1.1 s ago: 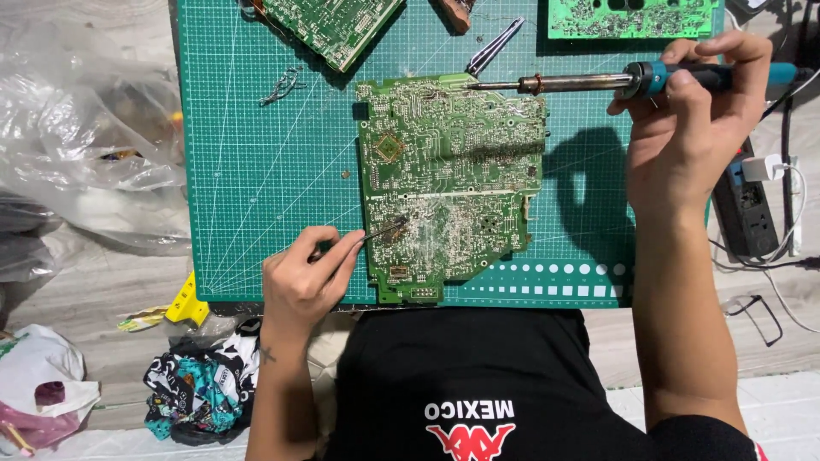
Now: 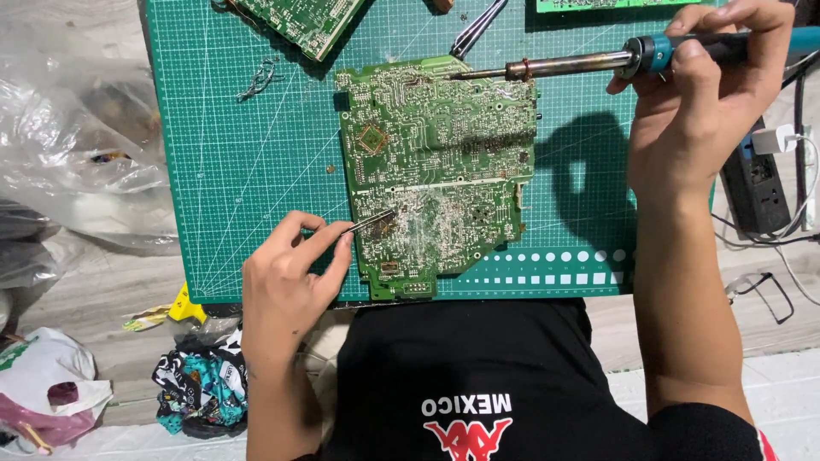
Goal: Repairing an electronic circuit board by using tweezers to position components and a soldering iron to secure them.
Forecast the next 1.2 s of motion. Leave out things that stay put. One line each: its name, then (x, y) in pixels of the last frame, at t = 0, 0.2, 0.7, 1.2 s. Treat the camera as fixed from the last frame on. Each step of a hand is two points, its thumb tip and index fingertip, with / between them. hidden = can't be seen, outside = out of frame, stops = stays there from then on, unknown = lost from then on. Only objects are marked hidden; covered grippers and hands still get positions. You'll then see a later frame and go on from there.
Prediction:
soldering iron with teal handle: (633, 58) (632, 58) (627, 61) (660, 90)
right hand: (682, 46)/(716, 31) (684, 43)/(711, 30) (682, 41)/(714, 33) (727, 88)/(740, 53)

